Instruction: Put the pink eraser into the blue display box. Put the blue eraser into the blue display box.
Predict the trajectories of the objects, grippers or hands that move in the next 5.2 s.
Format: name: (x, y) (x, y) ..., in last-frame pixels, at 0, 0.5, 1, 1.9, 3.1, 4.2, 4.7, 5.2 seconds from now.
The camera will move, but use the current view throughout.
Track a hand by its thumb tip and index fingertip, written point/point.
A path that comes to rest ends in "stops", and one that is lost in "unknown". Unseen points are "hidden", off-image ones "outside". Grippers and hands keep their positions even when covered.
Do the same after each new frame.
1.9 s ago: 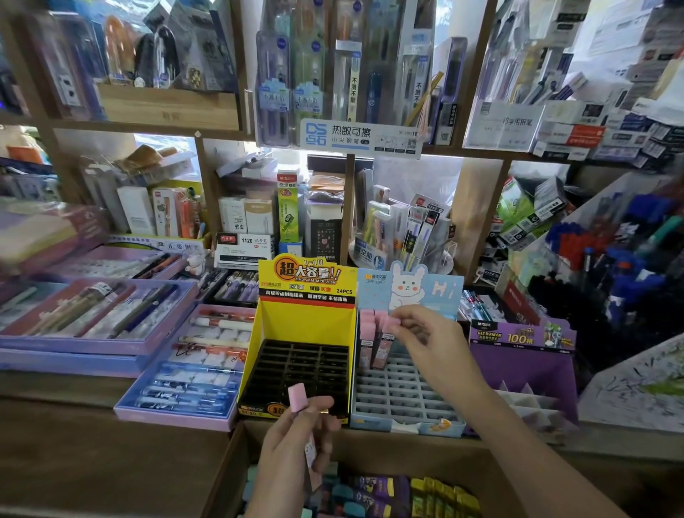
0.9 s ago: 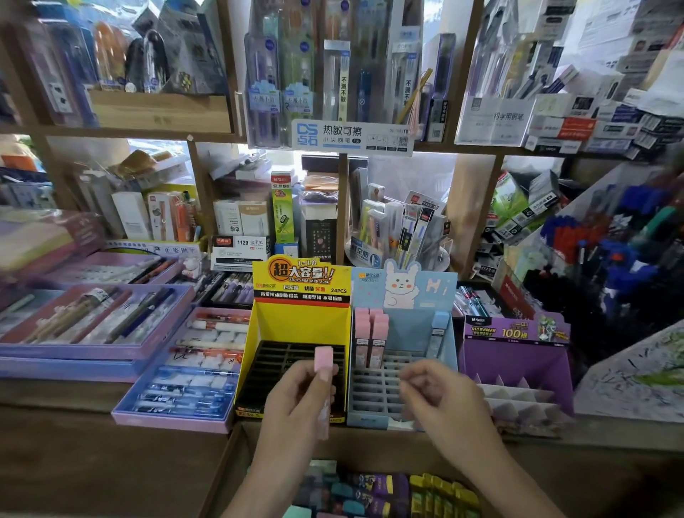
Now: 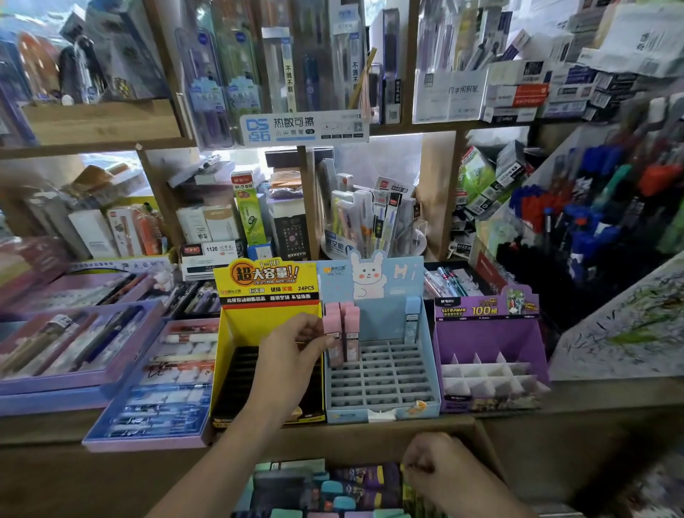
pink-capped slim eraser case: hidden hidden hidden hidden outside outside (370, 477) (361, 410)
blue-capped slim eraser case: hidden hidden hidden hidden hidden (312, 513) (298, 517) (295, 506)
pink-capped slim eraser case: hidden hidden hidden hidden hidden (295, 508) (283, 505) (275, 497)
blue-capped slim eraser case: hidden hidden hidden hidden hidden (287, 500) (275, 496) (266, 487)
left hand: (332, 337)/(332, 332) (333, 342)/(331, 344) (327, 347)/(314, 349) outside outside (313, 482)/(331, 479) (299, 481)/(315, 483) (298, 473)/(314, 482)
right hand: (399, 471)/(405, 469) (401, 475)/(406, 471) (399, 473)/(402, 469) outside outside (342, 459)/(327, 480) (365, 450)/(347, 435) (366, 398)/(360, 385)

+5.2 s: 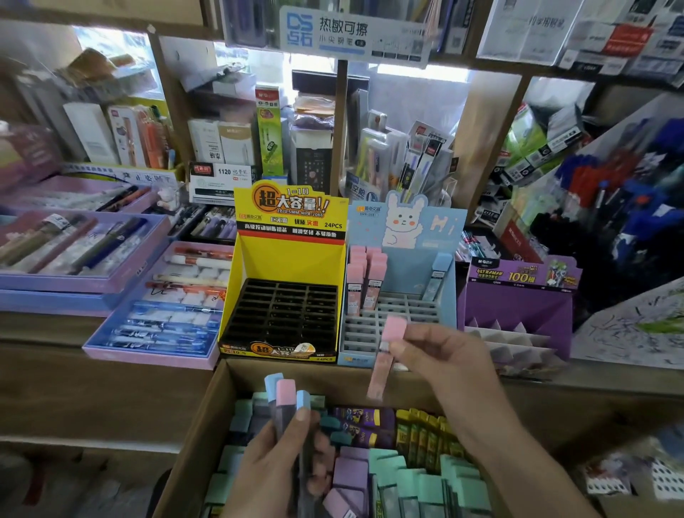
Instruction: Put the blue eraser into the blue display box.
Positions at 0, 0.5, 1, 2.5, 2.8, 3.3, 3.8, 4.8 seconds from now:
pink-capped slim eraser case: (386, 358) (385, 283) (371, 293) stops
blue-capped slim eraser case: (305, 438) (294, 399) (300, 407) (387, 332) (430, 271) (424, 277) stops
pink-capped slim eraser case: (285, 427) (277, 385) (282, 395) (303, 387) (304, 385) (303, 389) (301, 389) (322, 397)
blue-capped slim eraser case: (277, 417) (266, 375) (271, 382) (282, 382) (283, 380) (282, 381) (282, 380) (289, 378)
left hand: (311, 409)/(324, 419) (292, 361)/(305, 367) (294, 373)/(308, 376) (316, 383)/(321, 369) (315, 372)/(323, 373) (310, 369)/(324, 379) (308, 368)/(319, 375) (336, 393)/(334, 370)
right hand: (391, 347)/(388, 333) (393, 277)/(393, 265) (380, 287)/(384, 282) (407, 302)/(403, 294) (442, 249)/(440, 244) (437, 258)/(431, 254) (428, 260)/(429, 260) (330, 333)/(336, 345)

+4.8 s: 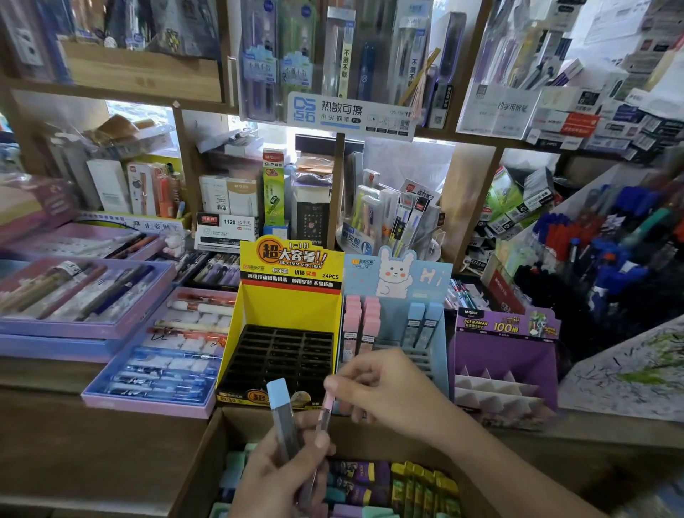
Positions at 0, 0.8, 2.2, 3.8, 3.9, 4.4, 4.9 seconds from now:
pink-capped slim eraser case: (317, 446) (395, 345) (372, 343) (366, 337) stops
blue-capped slim eraser case: (285, 427) (284, 430) (287, 432) (386, 369) (398, 367) (425, 347) (429, 330)
left hand: (331, 443)/(329, 419) (298, 418)/(320, 434) (299, 419)/(321, 432) (392, 361)/(398, 373) (401, 359)/(406, 370) (425, 346)/(427, 345) (426, 329)/(425, 318)
right hand: (326, 381)/(331, 393) (410, 320)/(410, 315) (382, 322)/(380, 316) (417, 472)/(407, 461) (413, 473)/(410, 469) (416, 467)/(415, 456) (412, 470)/(403, 462)

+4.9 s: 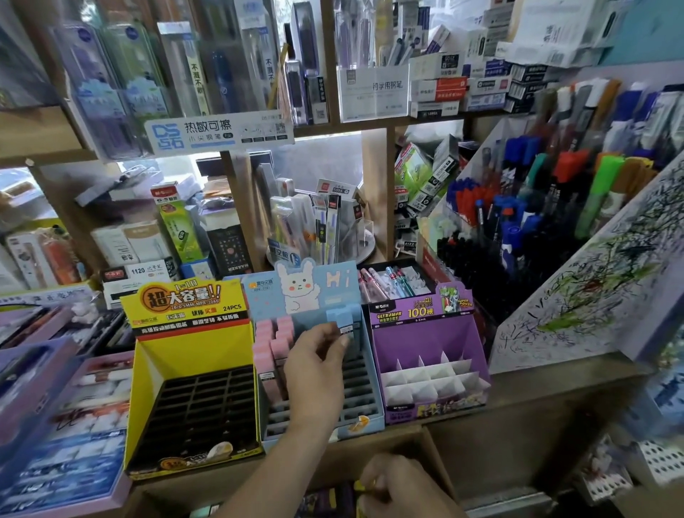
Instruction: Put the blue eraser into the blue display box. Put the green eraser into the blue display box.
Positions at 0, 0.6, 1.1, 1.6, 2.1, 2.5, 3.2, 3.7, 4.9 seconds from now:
left hand: (345, 335)/(342, 323) (346, 335)/(344, 321) (348, 341)/(341, 336) (291, 457)/(290, 452) outside outside outside outside outside
right hand: (361, 488)/(355, 480) (364, 469)/(362, 456) (360, 478)/(361, 464) (349, 503)/(348, 498) outside outside outside outside outside

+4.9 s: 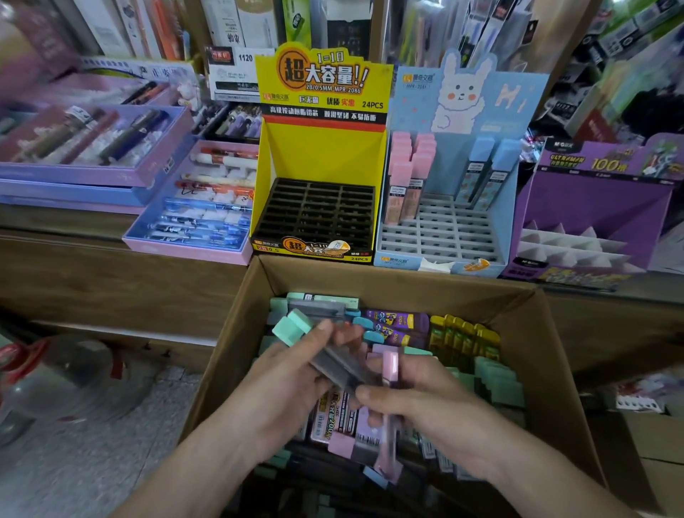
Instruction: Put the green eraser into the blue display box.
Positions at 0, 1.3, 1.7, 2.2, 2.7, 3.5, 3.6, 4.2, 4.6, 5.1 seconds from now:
pink-capped slim eraser case: (389, 414) (334, 399) (328, 387) (341, 369) (364, 305) (353, 303) (354, 302) (357, 297) (359, 293) (373, 294)
pink-capped slim eraser case: hidden (402, 479) (393, 421) (396, 348) (412, 280) (444, 170) (439, 170) (420, 182) stops
green-capped slim eraser case: (337, 350) (325, 379) (324, 376) (333, 355) (354, 301) (340, 299) (341, 299) (343, 296) (344, 296) (354, 299)
green-capped slim eraser case: (321, 359) (312, 384) (311, 381) (322, 362) (342, 310) (331, 310) (331, 308) (332, 312) (330, 310) (338, 311)
left hand: (329, 326)/(349, 331) (351, 397)/(356, 396) (355, 378)/(355, 390) (372, 360)/(374, 354) (404, 309)/(384, 308) (366, 285)/(375, 279) (366, 283)/(377, 277) (360, 275)/(375, 269) (361, 270)/(384, 272) (368, 272)/(390, 279)
right hand: (359, 393)/(347, 380) (394, 488)/(388, 443) (379, 390)/(384, 397) (400, 311)/(388, 294) (420, 254)/(424, 231) (464, 155)/(463, 152) (456, 153)/(455, 152) (431, 167)/(418, 161) (433, 179)/(424, 155) (385, 252)/(387, 238)

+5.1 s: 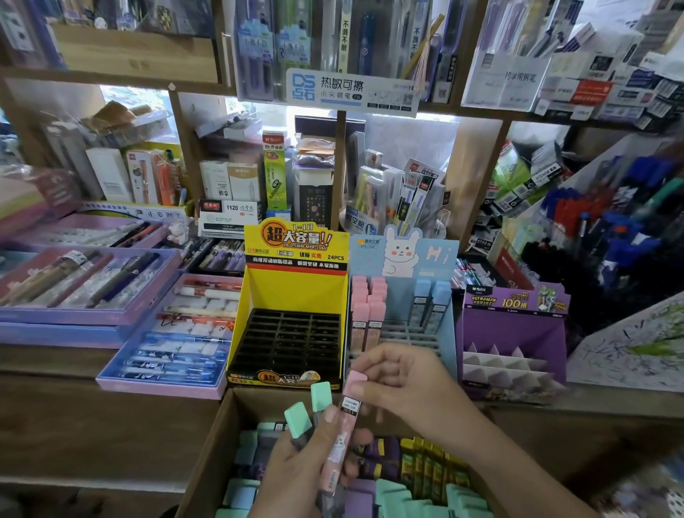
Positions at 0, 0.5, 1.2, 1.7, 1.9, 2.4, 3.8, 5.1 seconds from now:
pink-capped slim eraser case: (342, 430) (390, 327) (365, 334) (360, 335) stops
green-capped slim eraser case: (325, 438) (320, 446) (323, 448) (327, 441) (331, 434) (339, 433) (408, 300) (392, 303)
green-capped slim eraser case: (311, 452) (303, 454) (303, 455) (308, 458) (307, 460) (309, 461) (306, 466) (318, 443)
left hand: (337, 410)/(357, 413) (328, 419)/(347, 420) (329, 417)/(349, 419) (330, 412)/(351, 406) (337, 422)/(340, 396) (354, 446)/(354, 411) (313, 415)/(334, 436) (315, 395)/(344, 415)
right hand: (350, 388)/(352, 373) (406, 310)/(409, 302) (368, 319)/(367, 308) (372, 321)/(363, 306) (364, 339)/(361, 338) (342, 382)/(337, 370) (419, 285)/(418, 277) (420, 348)/(409, 337)

